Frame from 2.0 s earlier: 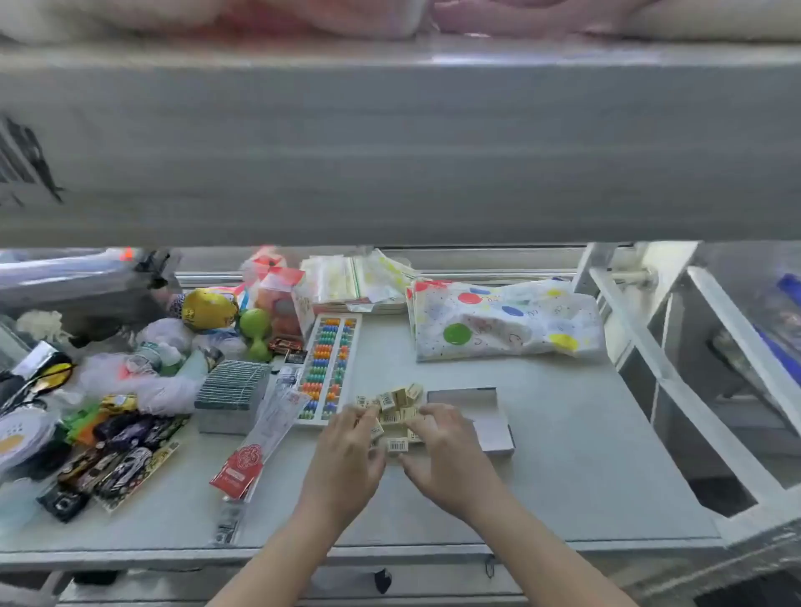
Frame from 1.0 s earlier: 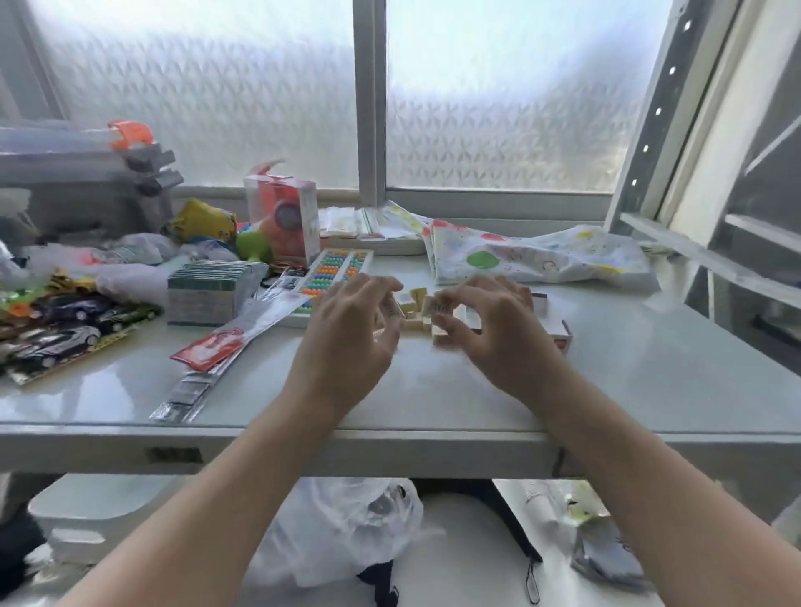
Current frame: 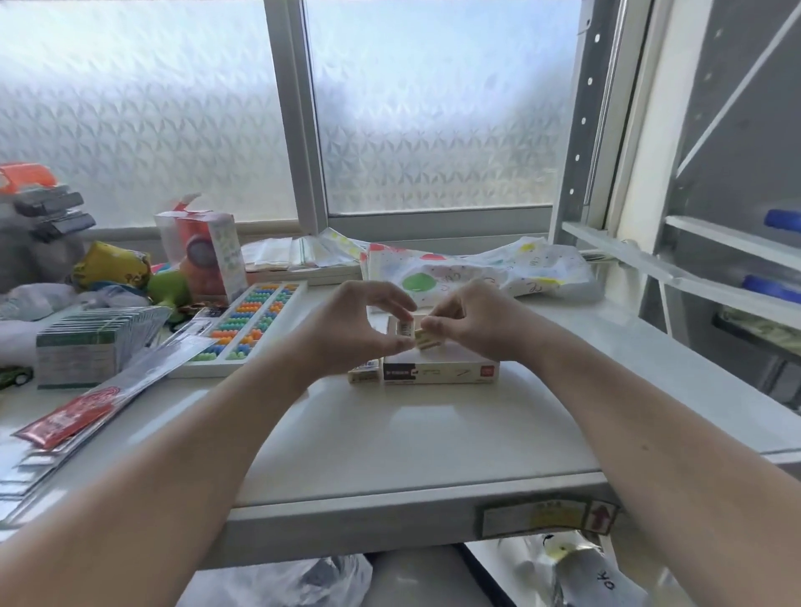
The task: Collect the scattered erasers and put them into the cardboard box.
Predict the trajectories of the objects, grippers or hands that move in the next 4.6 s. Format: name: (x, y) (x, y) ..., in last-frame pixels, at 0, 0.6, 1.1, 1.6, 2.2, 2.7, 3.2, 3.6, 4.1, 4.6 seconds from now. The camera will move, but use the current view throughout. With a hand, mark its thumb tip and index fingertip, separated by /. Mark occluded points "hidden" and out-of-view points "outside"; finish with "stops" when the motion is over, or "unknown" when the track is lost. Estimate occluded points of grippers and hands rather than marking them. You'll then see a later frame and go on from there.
cream eraser with barcode: (404, 328) (404, 350) stops
cream eraser with barcode: hidden hidden hidden (272, 356) (256, 357) (364, 318) (418, 332) (423, 344) (429, 344) (418, 363)
cream eraser with barcode: (364, 372) (364, 372) (362, 368) (366, 372) (369, 352) (430, 324) (439, 351) (456, 350) (453, 349) (463, 356)
left hand: (414, 341)/(415, 312) (367, 290)/(370, 288) (289, 337)/(296, 337) (269, 361)/(287, 350) (279, 344)/(290, 333) (372, 299)/(369, 281) (425, 313)/(422, 314) (426, 323)/(429, 320) (416, 346)/(433, 325) (399, 310)/(403, 314)
right hand: (424, 319)/(432, 338) (433, 310)/(433, 321) (345, 370)/(355, 351) (345, 362)/(353, 353) (364, 363)/(351, 338) (438, 325)/(428, 307) (442, 334)/(430, 322) (454, 331)/(452, 332) (447, 360)/(450, 349) (445, 348)/(442, 335)

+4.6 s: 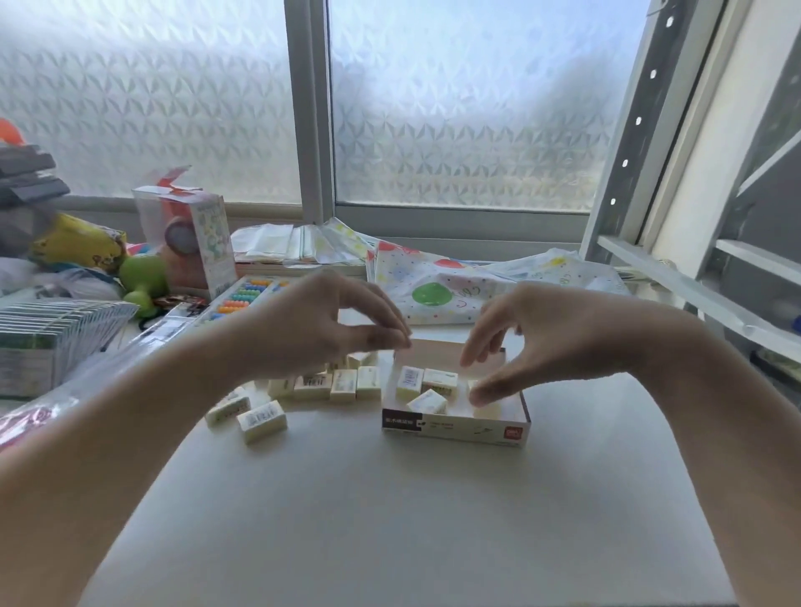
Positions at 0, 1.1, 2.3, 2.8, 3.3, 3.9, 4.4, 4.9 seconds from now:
cream eraser with barcode: hidden (409, 334) (460, 405) stops
cream eraser with barcode: hidden (461, 337) (470, 363) stops
cream eraser with barcode: hidden hidden hidden (304, 360) (391, 328) (415, 358) (426, 361) (417, 360)
cream eraser with barcode: (362, 358) (362, 358) hidden (350, 355) (447, 330) (462, 361) (459, 356) (445, 357)
left hand: (409, 342)/(413, 345) (408, 333)/(407, 314) (470, 375)/(452, 375) (327, 378)/(332, 349) (406, 342)/(409, 314) (431, 367)/(435, 358) (420, 342)/(441, 350) (421, 341)/(429, 348)
right hand: (462, 397)/(458, 374) (456, 354)/(455, 341) (444, 334)/(421, 335) (342, 350)/(347, 325) (460, 343)/(431, 305) (446, 370)/(440, 366) (457, 362)/(445, 345) (451, 359)/(436, 346)

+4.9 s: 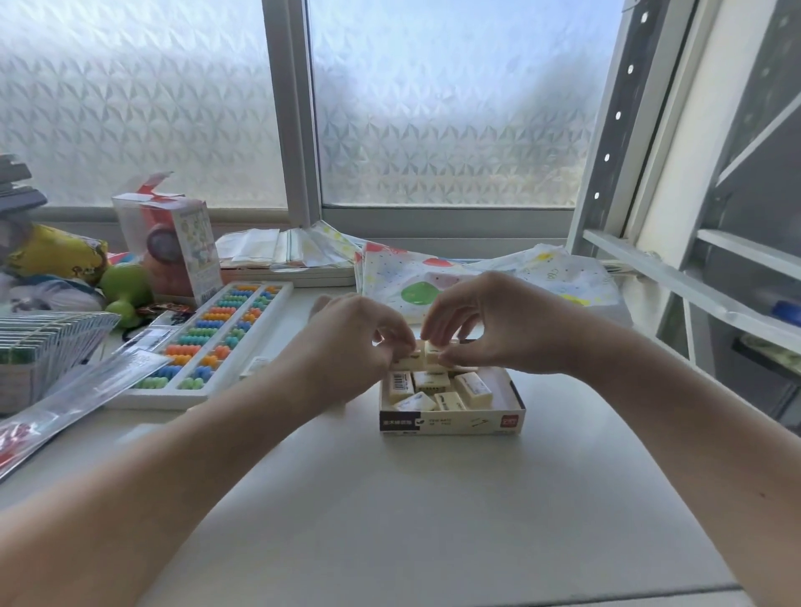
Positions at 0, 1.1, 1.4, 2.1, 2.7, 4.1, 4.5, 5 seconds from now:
cream eraser with barcode: (272, 384) (272, 384) (269, 384) (300, 346) (414, 374) stops
cream eraser with barcode: (333, 389) (333, 389) (333, 389) (385, 329) (492, 375) (491, 392) stops
cream eraser with barcode: hidden (283, 374) (283, 374) (283, 374) (283, 374) (283, 374) (281, 373) (314, 331)
cream eraser with barcode: (303, 390) (303, 390) (303, 390) (303, 390) (303, 390) (303, 390) (306, 388) (370, 322)
left hand: (412, 340)/(420, 346) (319, 313)/(330, 317) (287, 396)/(303, 362) (311, 365)/(321, 342) (432, 380)/(433, 368) (325, 304)/(335, 306) (299, 384)/(316, 362) (326, 341)/(347, 320)
right hand: (442, 357)/(427, 345) (468, 358)/(453, 340) (399, 341)/(393, 330) (379, 343)/(367, 308) (482, 385)/(465, 361) (415, 342)/(407, 331) (307, 390)/(304, 360) (371, 325)/(349, 312)

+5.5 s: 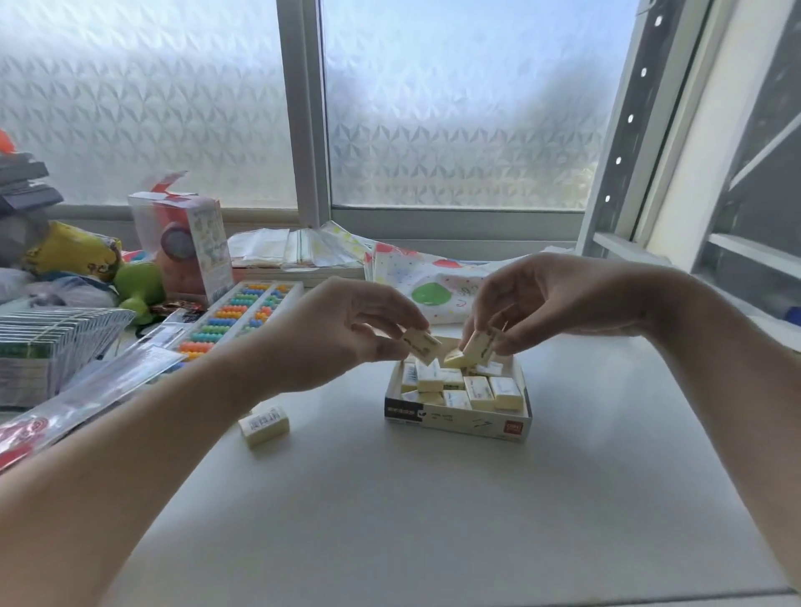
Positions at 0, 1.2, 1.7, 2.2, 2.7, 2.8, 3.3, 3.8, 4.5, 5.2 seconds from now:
cream eraser with barcode: (479, 347) (466, 377) stops
cream eraser with barcode: (269, 372) (269, 372) (274, 370) (317, 334) (417, 335) (421, 332) (457, 380) (475, 403) stops
cream eraser with barcode: (264, 426) (264, 426) (264, 426) (354, 339) (483, 312) (480, 323) (501, 357) (499, 366) stops
left hand: (401, 350)/(421, 328) (366, 308)/(380, 310) (284, 383)/(303, 363) (322, 353)/(330, 326) (404, 366)/(424, 323) (415, 362)/(429, 318) (444, 393)/(484, 372) (466, 396)/(489, 397) (307, 270)/(323, 272) (298, 274)/(313, 277)
right hand: (501, 359)/(481, 341) (447, 344)/(456, 342) (274, 427)/(258, 391) (358, 349)/(352, 336) (478, 301)/(465, 331) (480, 316)/(464, 337) (511, 354)/(487, 342) (495, 355)/(485, 348) (358, 362)/(351, 359) (194, 416)/(221, 377)

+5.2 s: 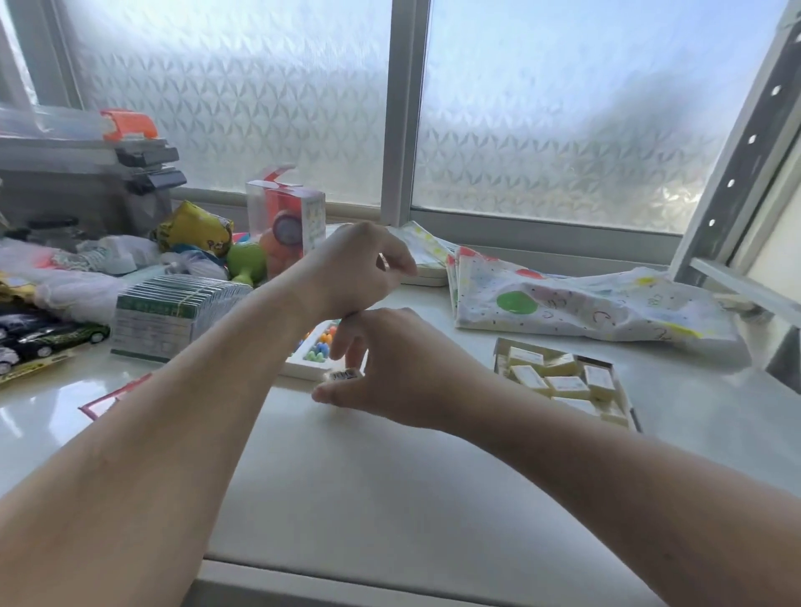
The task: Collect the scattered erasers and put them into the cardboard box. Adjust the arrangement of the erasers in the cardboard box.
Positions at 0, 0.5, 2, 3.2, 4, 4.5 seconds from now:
cream eraser with barcode: (344, 378) (565, 336) (596, 377) (598, 374) (603, 373) (603, 370)
left hand: (403, 268)/(416, 273) (474, 313)/(496, 308) (557, 363)/(534, 356) (571, 367)/(581, 369) (575, 383)/(585, 390) (594, 382)/(602, 378)
right hand: (314, 387)/(333, 355) (571, 355)/(555, 314) (594, 386)/(577, 368) (595, 376)/(580, 362) (586, 370)/(591, 366) (589, 354)/(607, 357)

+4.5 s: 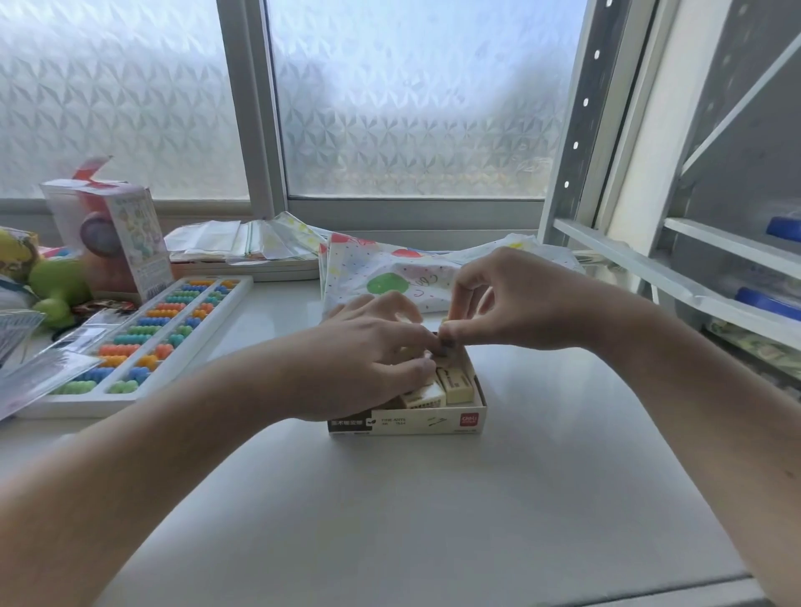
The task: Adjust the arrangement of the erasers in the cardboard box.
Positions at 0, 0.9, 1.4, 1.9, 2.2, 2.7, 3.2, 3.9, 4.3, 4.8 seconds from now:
cream eraser with barcode: (456, 384) (456, 384) (456, 384) (456, 384) (456, 384) (456, 385) (439, 308) (415, 304) (444, 342) (454, 380)
cream eraser with barcode: (447, 344) (448, 358) (446, 365) (444, 363) (444, 363) (444, 363) (444, 363) (444, 363) (444, 363) hidden
left hand: (438, 358)/(454, 352) (450, 374)/(451, 390) (410, 347)/(427, 345) (409, 344)/(421, 341) (404, 344)/(415, 334) (412, 348)/(430, 350) (435, 357)/(434, 315) (422, 325)/(437, 288) (449, 351)/(455, 316) (438, 369)/(467, 374)
right hand: (438, 330)/(456, 330) (434, 361)/(444, 354) (427, 364)/(420, 348) (426, 347)/(423, 344) (430, 360)/(439, 359) (439, 386)/(443, 371) (419, 328)/(418, 301) (429, 296)/(424, 300) (447, 287)/(451, 303) (435, 343)/(452, 356)

